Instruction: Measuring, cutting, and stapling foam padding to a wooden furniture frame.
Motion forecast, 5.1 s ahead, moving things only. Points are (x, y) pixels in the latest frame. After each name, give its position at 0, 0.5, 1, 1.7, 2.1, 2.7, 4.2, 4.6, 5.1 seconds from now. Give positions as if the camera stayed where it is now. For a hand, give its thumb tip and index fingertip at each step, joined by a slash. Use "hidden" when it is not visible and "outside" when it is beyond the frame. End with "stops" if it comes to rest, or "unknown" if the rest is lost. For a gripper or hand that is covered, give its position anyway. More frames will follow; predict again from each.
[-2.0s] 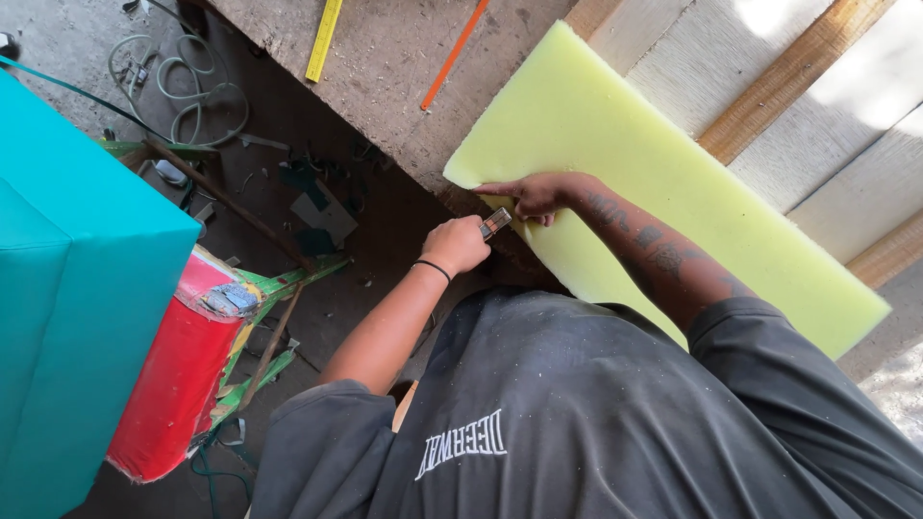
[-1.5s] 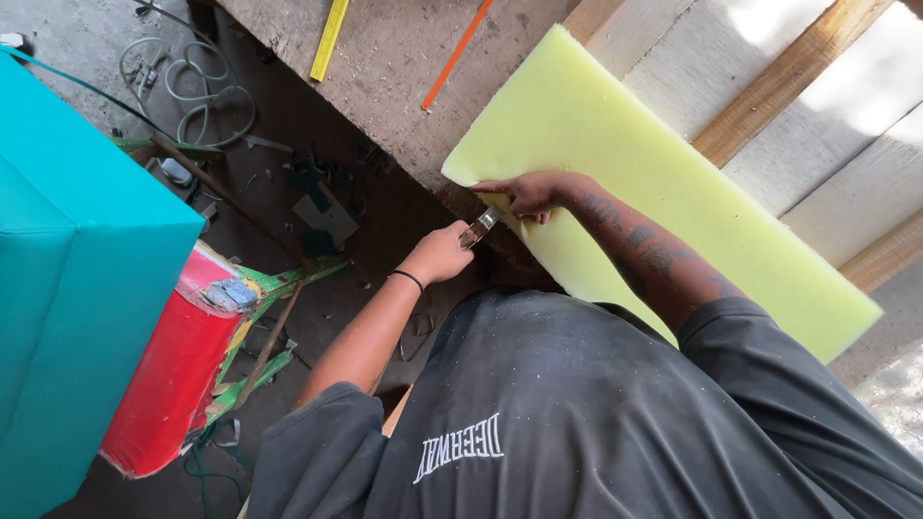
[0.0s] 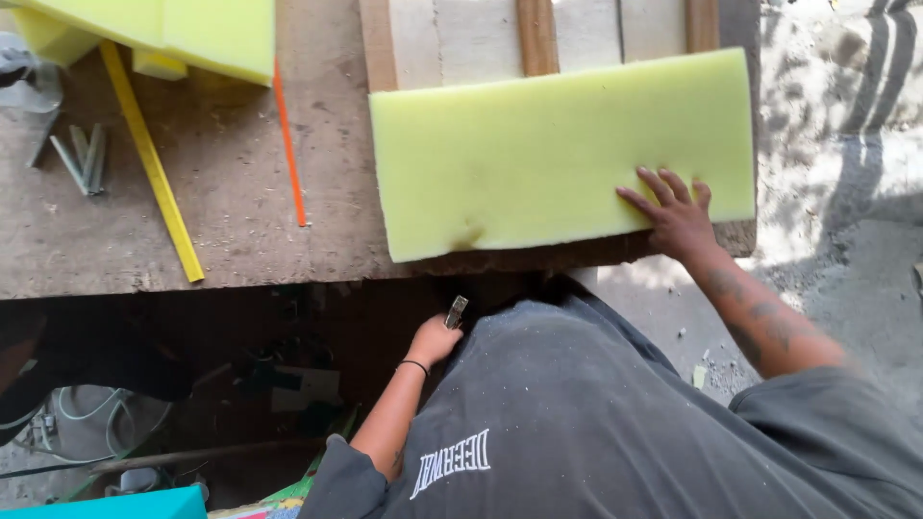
metal staple gun: (456, 313) (541, 308) (633, 279) (648, 235) (652, 251) (646, 232) (315, 234) (326, 176) (324, 187)
left hand: (460, 333)/(457, 329) (567, 326)/(556, 319) (662, 306)/(655, 287) (674, 253)/(653, 253) (684, 271)/(664, 265) (675, 256)/(654, 253) (345, 237)/(331, 243) (352, 187)/(325, 174) (639, 185)/(657, 167)
right hand: (657, 231)/(618, 191) (683, 224)/(638, 208) (682, 205)/(630, 226) (683, 217)/(625, 222) (675, 224)/(619, 224) (670, 216)/(612, 222) (662, 225)/(623, 191) (694, 195)/(695, 199) (673, 224)/(645, 228)

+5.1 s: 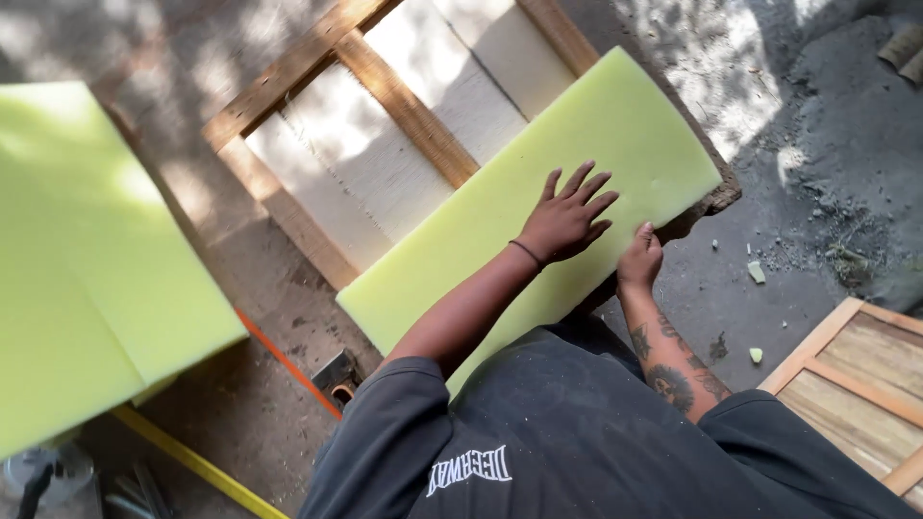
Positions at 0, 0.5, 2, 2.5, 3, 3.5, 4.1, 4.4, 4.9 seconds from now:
metal staple gun: (339, 382) (339, 382) (339, 382) (339, 382) (339, 382) (339, 382) (340, 382) (467, 353) (581, 257)
wooden frame: (440, 151) (493, 123) (434, 66) (444, 66) (472, 145) (456, 152) stops
wide yellow foam sheet: (534, 216) (526, 216) (536, 98) (561, 64) (570, 88) (574, 109) stops
left hand: (605, 223)/(610, 196) (628, 208)/(637, 180) (369, 234)/(380, 207) (459, 244)/(441, 211) (579, 275)/(545, 265) (400, 349)/(381, 355) (367, 377)/(356, 387) (476, 333)/(474, 340) (584, 276)/(572, 272)
right hand: (653, 219)/(631, 232) (647, 227)/(630, 244) (656, 24)/(670, 18) (708, 191)/(705, 181) (702, 140)/(706, 130) (599, 244)/(572, 215) (609, 235)/(570, 216) (608, 242)/(569, 209) (606, 244)/(566, 210)

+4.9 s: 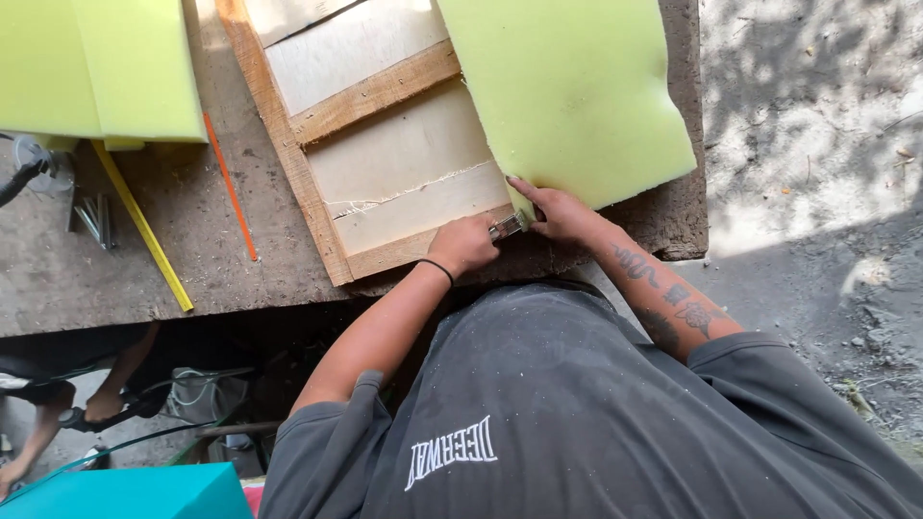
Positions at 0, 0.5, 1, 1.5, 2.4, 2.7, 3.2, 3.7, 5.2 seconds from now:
metal staple gun: (503, 228) (511, 222) (518, 211) (381, 210) (325, 162) (304, 99) outside outside outside
wide yellow foam sheet: (565, 79) (565, 79) (565, 79) (565, 79) (558, 8) outside outside outside outside
left hand: (493, 246)/(491, 237) (479, 244)/(478, 231) (490, 232)/(490, 226) (426, 246)/(420, 247) (392, 230)/(392, 238) (369, 190)/(372, 191) outside outside outside
right hand: (534, 228)/(511, 175) (533, 229)/(508, 176) (531, 228)/(505, 178) (511, 209)/(502, 181) unknown

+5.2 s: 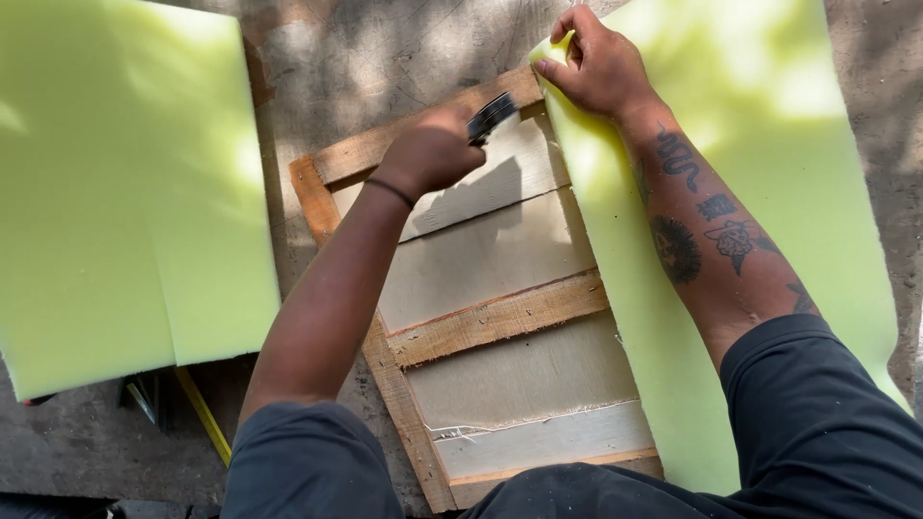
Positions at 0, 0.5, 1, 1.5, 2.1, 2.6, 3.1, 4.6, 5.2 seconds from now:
metal staple gun: (489, 118) (312, 398) (392, 402) (580, 333) (600, 295) (590, 297) (530, 331) (360, 448) (360, 448)
wooden frame: (580, 296) (580, 296) (580, 296) (580, 296) (580, 296) (580, 296) (580, 296) (780, 224) (655, 295)
wide yellow foam sheet: (728, 238) (719, 270) (719, 270) (719, 270) (719, 270) (719, 270) (719, 270) outside (731, 199)
left hand: (468, 155)/(464, 153) (330, 417)/(321, 412) (407, 417)/(406, 406) (550, 346)/(548, 328) (573, 309)/(568, 303) (565, 312)/(559, 298) (528, 361)/(516, 338) (565, 336)/(586, 282) (587, 464)/(569, 435)
right hand: (542, 65)/(560, 42) (563, 189)/(547, 136) (625, 285)/(591, 248) (615, 294)/(587, 237) (614, 299)/(583, 238) (615, 301)/(582, 236) (601, 290)/(584, 237) (696, 470)/(723, 431) (737, 504)/(764, 474)

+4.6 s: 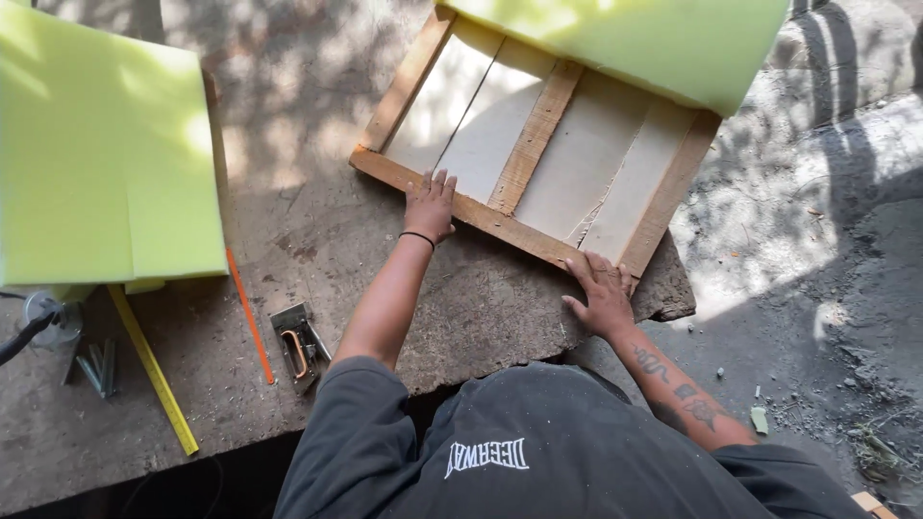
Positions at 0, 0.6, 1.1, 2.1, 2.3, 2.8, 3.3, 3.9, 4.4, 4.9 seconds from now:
metal staple gun: (300, 346) (300, 346) (300, 346) (300, 346) (300, 346) (300, 346) (300, 346) (300, 346) (294, 325) (298, 345)
wooden frame: (551, 108) (503, 184) (442, 187) stops
wide yellow foam sheet: (627, 32) (492, 69) (418, 93) (372, 115) stops
long yellow foam block: (170, 161) (170, 161) (170, 161) (183, 154) (260, 150) (422, 136) (700, 154) (541, 209) (476, 259) (479, 242)
long yellow foam block: (61, 151) (61, 151) (61, 151) (53, 176) (115, 197) (200, 235) (42, 300) (194, 259) stops
left hand: (451, 228)/(454, 181) (492, 335)/(471, 308) (454, 325)/(425, 311) (92, 271)/(95, 265) (179, 302)/(190, 281) (171, 344)/(178, 326) (43, 407)/(60, 376) (228, 355)/(225, 383) (323, 330)/(300, 317) (418, 297)/(405, 270)
right hand: (560, 296)/(569, 260) (604, 328)/(610, 291) (577, 304)/(573, 277) (413, 323)/(420, 301) (331, 295)/(373, 244) (452, 280)/(466, 239) (679, 266)/(709, 231) (598, 327)/(595, 318) (538, 345)/(544, 329) (530, 329)/(537, 313)

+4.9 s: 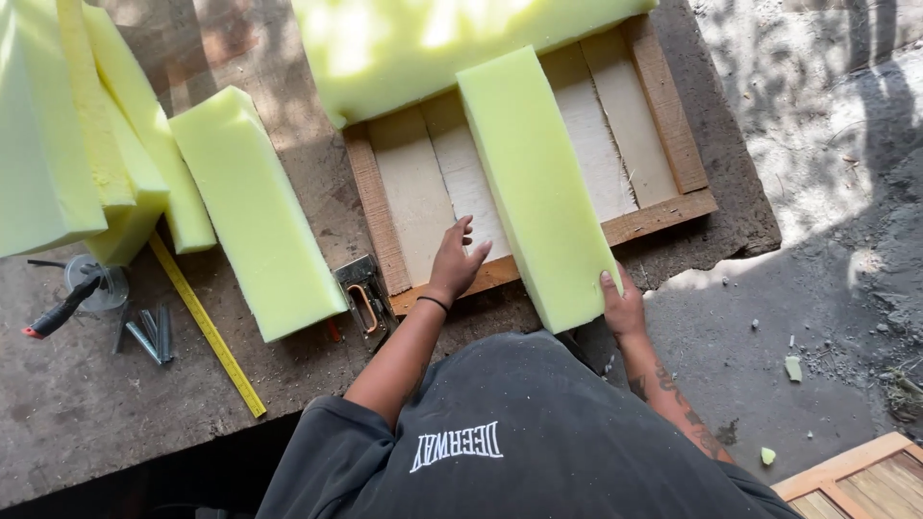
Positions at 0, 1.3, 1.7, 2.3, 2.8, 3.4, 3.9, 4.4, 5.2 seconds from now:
long yellow foam block: (260, 213) (163, 254) (35, 351) (74, 372) stops
orange hacksaw blade: (333, 332) (333, 332) (333, 332) (204, 273) (264, 257) (513, 252) (524, 261) (531, 296) (576, 277)
left hand: (489, 245)/(471, 219) (177, 378)/(145, 385) (102, 425)/(104, 437) (335, 284)/(322, 286) (321, 281)/(310, 279) (528, 255)/(518, 255) (552, 252)/(541, 259) (555, 319)/(522, 307) (573, 305)/(532, 262)
right hand: (604, 272)/(607, 257) (532, 267)/(561, 223) (531, 239)/(556, 206) (565, 251)/(574, 234) (646, 254)/(650, 242) (596, 280)/(577, 250) (592, 260)/(582, 246) (590, 271)/(584, 272) (613, 257)/(602, 259)

